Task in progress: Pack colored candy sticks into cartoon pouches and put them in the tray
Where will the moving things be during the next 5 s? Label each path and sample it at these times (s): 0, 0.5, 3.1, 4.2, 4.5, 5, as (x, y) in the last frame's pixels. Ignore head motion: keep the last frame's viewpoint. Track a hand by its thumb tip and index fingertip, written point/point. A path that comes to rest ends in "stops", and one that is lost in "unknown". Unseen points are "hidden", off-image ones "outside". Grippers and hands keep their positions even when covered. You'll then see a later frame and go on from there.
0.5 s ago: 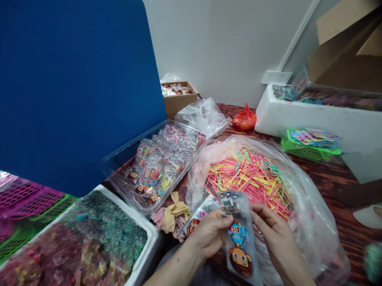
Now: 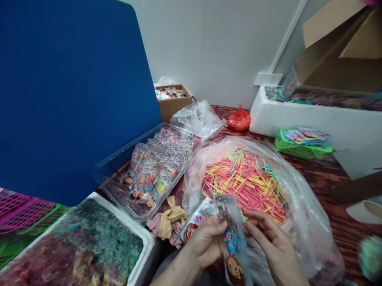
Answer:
silver pouch with red-haired cartoon girl: (198, 222) (198, 222) (205, 223) (202, 226) (215, 225) (221, 221)
left hand: (231, 226)/(238, 216) (231, 227)/(237, 224) (192, 212)/(191, 217) (176, 214)/(171, 221) (177, 217)/(179, 205) (220, 218)/(218, 226)
right hand: (245, 224)/(242, 216) (248, 228)/(245, 222) outside (219, 209)/(222, 211) (235, 217)/(229, 215) (236, 221)/(237, 227)

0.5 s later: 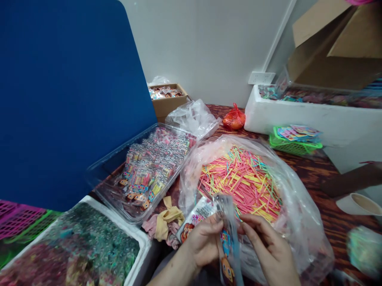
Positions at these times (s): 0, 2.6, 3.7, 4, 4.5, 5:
silver pouch with red-haired cartoon girl: (195, 220) (202, 222) (199, 226) (211, 224) (217, 220) (216, 219)
left hand: (226, 226)/(232, 222) (188, 212)/(188, 217) (172, 215)/(168, 222) (173, 218)/(175, 205) (216, 217)/(214, 225) (212, 216)/(210, 225)
right hand: (243, 226)/(240, 219) (369, 227)/(374, 221) (216, 208)/(218, 210) (231, 215)/(225, 213) (232, 219)/(233, 225) (240, 204)/(235, 206)

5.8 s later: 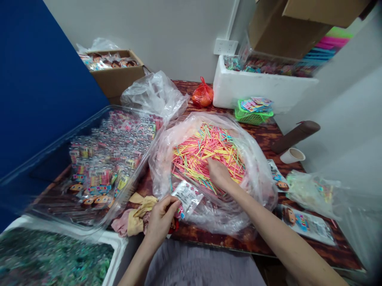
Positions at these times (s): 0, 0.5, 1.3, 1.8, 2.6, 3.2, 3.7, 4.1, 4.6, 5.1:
silver pouch with red-haired cartoon girl: (184, 201) (178, 198) (186, 191) (178, 198) (183, 203) (184, 199) (184, 199) (185, 200) (193, 206) (194, 204)
bunch of colored candy sticks: (213, 167) (214, 181) (211, 182) (215, 181) (211, 207) (212, 208) (212, 208) (213, 206) (216, 178) (206, 196)
left hand: (179, 201)/(179, 209) (176, 182)/(178, 187) (184, 173)/(182, 178) (177, 180)/(176, 179) (181, 194)/(178, 192) (181, 191)/(181, 192) (182, 192)/(182, 194) (185, 196)/(185, 198) (193, 202)/(198, 203) (194, 201)/(198, 198)
right hand: (210, 167)/(206, 166) (207, 178)/(206, 178) (206, 181)/(208, 181) (211, 181)/(209, 179) (208, 206)/(204, 209) (207, 207)/(203, 210) (207, 207)/(203, 210) (208, 206)/(205, 209) (218, 171)/(216, 173) (215, 194)/(213, 179)

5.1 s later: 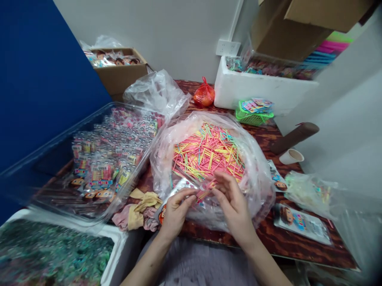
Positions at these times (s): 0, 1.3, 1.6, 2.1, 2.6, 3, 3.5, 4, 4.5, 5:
silver pouch with red-haired cartoon girl: (195, 199) (188, 199) (190, 201) (182, 197) (164, 168) (165, 170) (161, 175) stops
bunch of colored candy sticks: (207, 191) (194, 195) (195, 196) (182, 191) hidden hidden hidden hidden hidden hidden
left hand: (194, 197)/(199, 193) (196, 200)/(198, 201) (199, 202)/(199, 203) (183, 194)/(184, 194) (164, 163)/(162, 162) (167, 163)/(163, 158) (161, 165)/(153, 158) (163, 171)/(155, 160) (202, 167)/(198, 152) (215, 158)/(213, 146)
right hand: (215, 190)/(214, 175) (223, 168)/(228, 154) (205, 186)/(203, 178) (206, 189)/(201, 177) (213, 161)/(214, 164) (220, 168)/(220, 172) (216, 180)/(214, 178) (219, 170)/(217, 171) (217, 164)/(217, 167) (215, 169)/(218, 174)

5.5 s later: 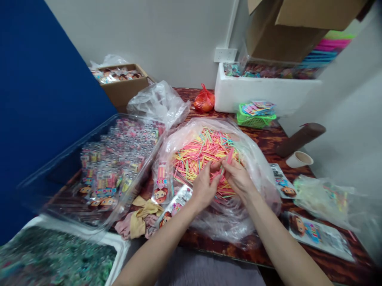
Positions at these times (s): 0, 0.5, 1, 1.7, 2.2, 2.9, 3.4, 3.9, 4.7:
silver pouch with red-haired cartoon girl: (175, 207) (175, 207) (175, 207) (175, 207) (182, 209) (173, 211) (175, 211) (183, 212) (174, 211)
bunch of colored candy sticks: (228, 160) (241, 167) (218, 192) (217, 208) (220, 203) (216, 204) (225, 192) (207, 182) (197, 191)
left hand: (217, 174)/(213, 159) (206, 166)/(207, 157) (219, 197)/(224, 182) (219, 217)/(217, 191) (181, 198)/(178, 193) (172, 193)/(173, 203) (179, 202)/(183, 205) (185, 203)/(189, 207) (181, 203)/(186, 204)
right hand: (220, 162)/(219, 163) (231, 168)/(230, 168) (212, 196)/(209, 187) (210, 205)/(206, 200) (213, 201)/(209, 204) (211, 202)/(208, 204) (219, 188)/(216, 189) (209, 174)/(204, 178) (193, 192)/(186, 187)

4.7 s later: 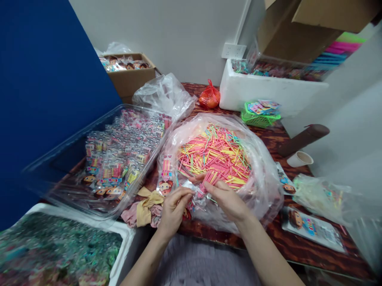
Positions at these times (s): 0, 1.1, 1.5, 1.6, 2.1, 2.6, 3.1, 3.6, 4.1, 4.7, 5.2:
silver pouch with red-haired cartoon girl: (192, 198) (192, 198) (190, 197) (189, 198) (188, 197) (168, 172) stops
silver pouch with red-haired cartoon girl: (187, 204) (187, 204) (187, 204) (187, 204) (187, 204) (187, 204) (187, 204) (187, 204) (187, 204) (194, 195) (195, 196)
bunch of colored candy sticks: (208, 182) (195, 196) hidden hidden hidden hidden hidden hidden hidden hidden hidden
bunch of colored candy sticks: hidden hidden hidden hidden hidden hidden hidden (225, 160) (216, 174) (217, 198) (216, 199)
left hand: (190, 194)/(195, 195) (198, 199)/(199, 198) (197, 203)/(198, 197) (196, 204)/(197, 199) (191, 199)/(193, 197) (171, 156)/(171, 160) (170, 164)/(163, 154) (176, 172)/(173, 161) (215, 169)/(218, 161) (188, 195)/(186, 186) (187, 187)/(187, 185)
right hand: (204, 182)/(196, 178) (212, 189)/(208, 192) (210, 201)/(204, 199) (214, 201)/(206, 196) (218, 194)/(211, 185) (221, 173)/(217, 174) (218, 168)/(214, 168) (224, 162)/(224, 166) (212, 178)/(215, 180) (214, 199)/(210, 202) (214, 199)/(210, 202)

